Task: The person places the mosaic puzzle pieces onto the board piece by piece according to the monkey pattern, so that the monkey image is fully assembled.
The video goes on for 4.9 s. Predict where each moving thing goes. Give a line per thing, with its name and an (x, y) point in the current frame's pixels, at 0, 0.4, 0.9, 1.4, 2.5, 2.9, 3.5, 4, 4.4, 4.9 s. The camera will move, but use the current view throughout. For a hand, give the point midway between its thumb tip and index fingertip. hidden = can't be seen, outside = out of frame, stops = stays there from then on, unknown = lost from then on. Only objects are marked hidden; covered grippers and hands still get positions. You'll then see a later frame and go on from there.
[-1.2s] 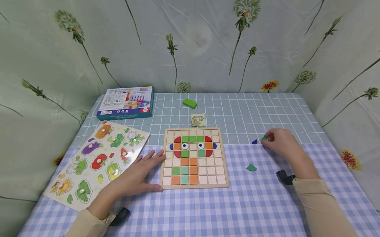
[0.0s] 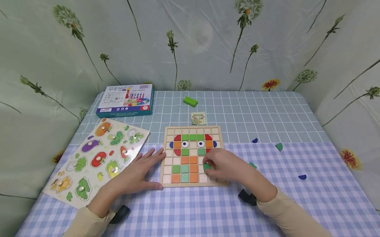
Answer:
green quarter-circle tile: (253, 165) (253, 165) (253, 165) (253, 165) (250, 167) (249, 166) (238, 165) (197, 170) (173, 175) (167, 178)
right hand: (205, 170) (201, 171) (200, 171) (202, 171) (248, 170) (249, 171) (238, 170) (198, 174) (174, 179) (168, 181)

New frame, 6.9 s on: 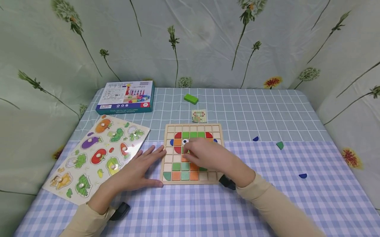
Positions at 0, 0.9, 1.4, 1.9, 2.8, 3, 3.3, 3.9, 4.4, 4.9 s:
green quarter-circle tile: (280, 145) (280, 145) (281, 141) (270, 145) (259, 145) (247, 145) (224, 149) (186, 153) (177, 159) (177, 159)
right hand: (182, 158) (267, 136) (279, 145) (267, 148) (258, 148) (246, 147) (223, 151) (186, 155) (175, 160) (174, 161)

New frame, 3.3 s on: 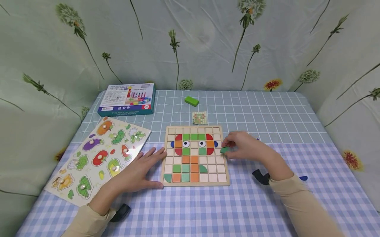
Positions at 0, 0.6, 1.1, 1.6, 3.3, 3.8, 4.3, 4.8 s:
green quarter-circle tile: (224, 151) (186, 155) (178, 160) stops
blue semicircle tile: (258, 139) (258, 139) (258, 139) (258, 139) (257, 140) (255, 139) (231, 139) (201, 149)
right hand: (224, 152) (186, 156) (175, 162) (175, 163) (257, 142) (253, 142) (229, 143) (198, 152)

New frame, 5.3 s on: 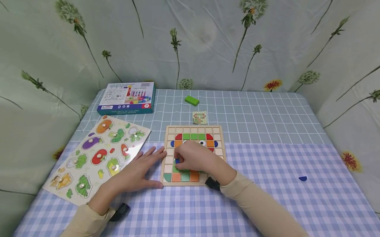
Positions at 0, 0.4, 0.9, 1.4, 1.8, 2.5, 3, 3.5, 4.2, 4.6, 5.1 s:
blue semicircle tile: (178, 161) (170, 166) (167, 168) stops
blue semicircle tile: (303, 178) (303, 178) (303, 178) (303, 178) (303, 178) (303, 178) (303, 178) (300, 175) (276, 159) (275, 160) (256, 154)
right hand: (174, 165) (166, 170) (163, 171) (165, 170) (165, 169) (259, 158) (300, 180) (298, 179) (274, 163) (274, 163) (254, 157)

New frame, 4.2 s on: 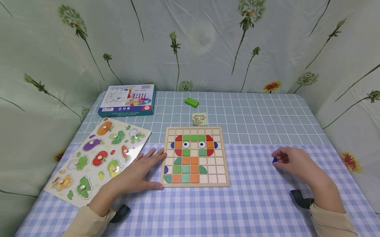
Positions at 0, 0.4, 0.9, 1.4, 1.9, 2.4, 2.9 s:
blue semicircle tile: (275, 160) (275, 160) (256, 155) (201, 154) (173, 159) (166, 160) hidden
right hand: (273, 163) (274, 163) (254, 158) (201, 156) (170, 163) (164, 164) unknown

